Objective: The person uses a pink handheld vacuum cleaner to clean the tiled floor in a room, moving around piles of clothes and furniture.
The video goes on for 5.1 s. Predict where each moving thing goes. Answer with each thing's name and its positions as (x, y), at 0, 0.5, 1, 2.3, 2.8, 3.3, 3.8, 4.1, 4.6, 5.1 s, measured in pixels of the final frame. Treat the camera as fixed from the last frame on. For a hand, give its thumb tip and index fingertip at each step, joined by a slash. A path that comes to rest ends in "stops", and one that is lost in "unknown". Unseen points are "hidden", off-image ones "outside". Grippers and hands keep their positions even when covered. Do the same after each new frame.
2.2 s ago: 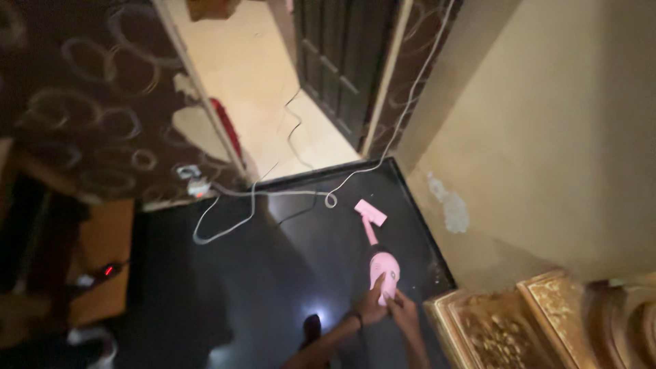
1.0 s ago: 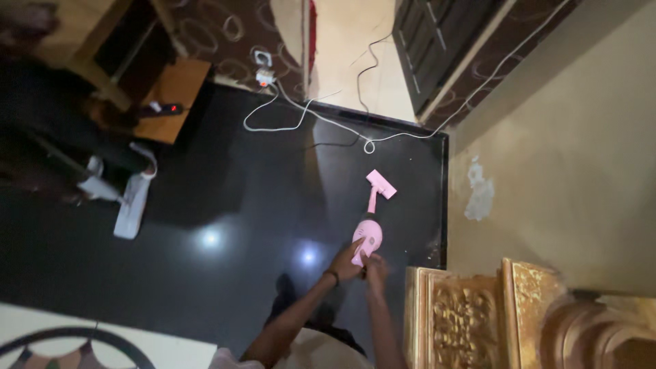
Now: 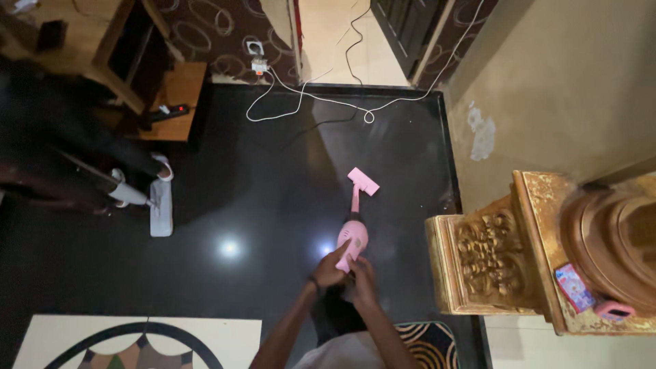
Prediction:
pink handheld stick vacuum cleaner: (354, 228) (371, 181) (394, 150) (399, 175) (398, 243) (409, 250) (421, 220) (428, 199) (444, 156) (424, 42)
left hand: (345, 271)/(351, 237) (365, 217)/(368, 186) (383, 186)/(393, 154) (409, 208)/(398, 184) (415, 309)/(410, 277) (367, 304)/(363, 287) (389, 239)/(390, 235) (407, 213)/(409, 212) (409, 160)/(411, 166) (410, 50)/(407, 53)
right hand: (351, 258)/(352, 255) (363, 203)/(368, 204) (383, 168)/(380, 174) (390, 191)/(395, 193) (396, 276)/(405, 259) (424, 277)/(437, 263) (435, 252)/(434, 251) (433, 228)/(426, 232) (464, 185)/(457, 186) (453, 58)/(447, 61)

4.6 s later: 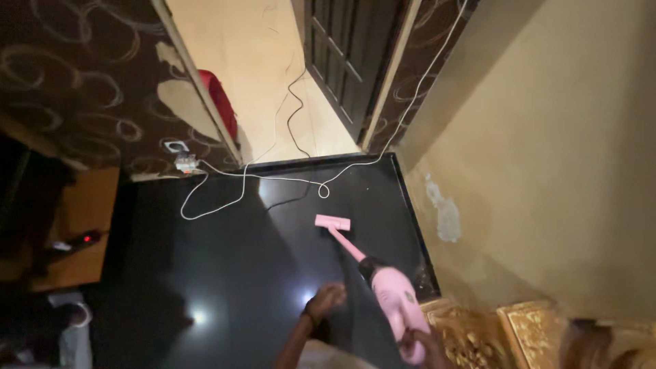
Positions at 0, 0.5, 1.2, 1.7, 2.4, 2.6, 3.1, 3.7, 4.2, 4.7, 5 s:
pink handheld stick vacuum cleaner: (383, 279) (347, 143) (296, 39) (285, 9) outside outside outside outside outside outside outside
left hand: (349, 280)/(352, 284) (334, 148)/(333, 147) (288, 55)/(297, 59) (278, 25)/(285, 30) outside outside outside outside outside outside outside
right hand: (408, 320)/(402, 317) (376, 173)/(371, 171) (315, 44)/(315, 51) (300, 4)/outside outside outside outside outside outside outside outside

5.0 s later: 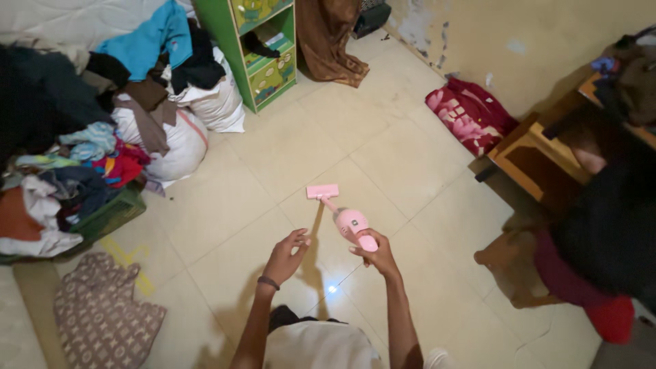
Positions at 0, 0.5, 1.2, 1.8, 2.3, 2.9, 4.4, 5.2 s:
pink handheld stick vacuum cleaner: (347, 219) (321, 156) (292, 67) (307, 114) (319, 199) (310, 286) (296, 183) (260, 95)
left hand: (306, 247)/(303, 237) (322, 202)/(315, 170) (290, 105)/(288, 74) (299, 145)/(314, 130) (319, 246)/(327, 225) (334, 316)/(313, 309) (299, 205)/(308, 202) (253, 112)/(248, 105)
right hand: (352, 250)/(357, 241) (323, 176)/(322, 179) (275, 88)/(290, 79) (354, 170)/(354, 163) (379, 205)/(377, 200) (361, 280)/(354, 277) (383, 168)/(379, 161) (346, 106)/(341, 101)

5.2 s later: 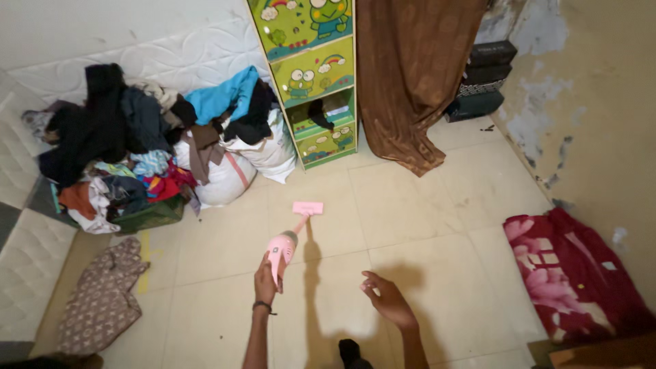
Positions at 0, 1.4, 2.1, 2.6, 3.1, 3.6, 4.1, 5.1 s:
pink handheld stick vacuum cleaner: (285, 243) (264, 362) (269, 351) (285, 360) (283, 316) (298, 229) (287, 226) outside
left hand: (267, 262)/(270, 250) outside outside outside (268, 346)/(275, 331) (287, 242)/(292, 238) (279, 244)/(282, 237) outside
right hand: (366, 287)/(366, 275) (347, 346)/(346, 331) outside outside (375, 367)/(377, 351) (412, 252)/(416, 242) (416, 242)/(417, 232) outside

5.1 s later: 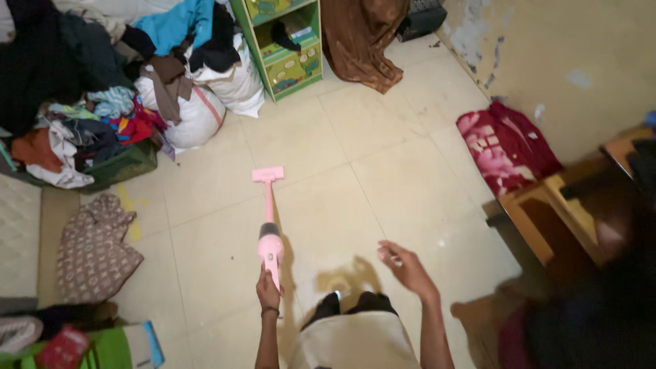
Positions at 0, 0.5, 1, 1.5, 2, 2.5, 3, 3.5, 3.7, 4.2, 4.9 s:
pink handheld stick vacuum cleaner: (270, 240) (288, 284) (258, 342) outside outside outside (269, 314) (344, 236) (349, 214) (360, 159) (415, 122)
left hand: (268, 267)/(266, 254) (289, 311)/(288, 299) (261, 368)/(258, 353) outside outside outside (253, 357)/(252, 342) (338, 277)/(344, 260) (334, 255)/(343, 238) (350, 187)/(354, 170) (411, 143)/(418, 130)
right hand: (382, 256)/(381, 243) (431, 322)/(428, 303) (430, 361)/(428, 346) outside outside outside (371, 364)/(373, 347) (436, 310)/(438, 295) (451, 295)/(455, 284) (437, 186)/(440, 174) (467, 213)/(469, 206)

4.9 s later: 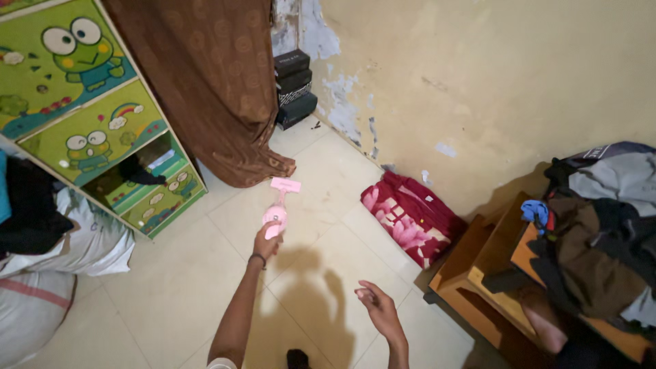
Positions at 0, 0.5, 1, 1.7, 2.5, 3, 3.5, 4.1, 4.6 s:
pink handheld stick vacuum cleaner: (276, 215) (268, 264) (202, 367) outside outside outside outside outside (62, 367)
left hand: (282, 238)/(282, 221) (271, 304)/(279, 285) outside outside outside outside outside outside outside
right hand: (360, 294)/(359, 283) (352, 308)/(350, 296) (296, 348)/(289, 334) outside outside outside outside (287, 368)/(279, 360) (203, 305)/(198, 292)

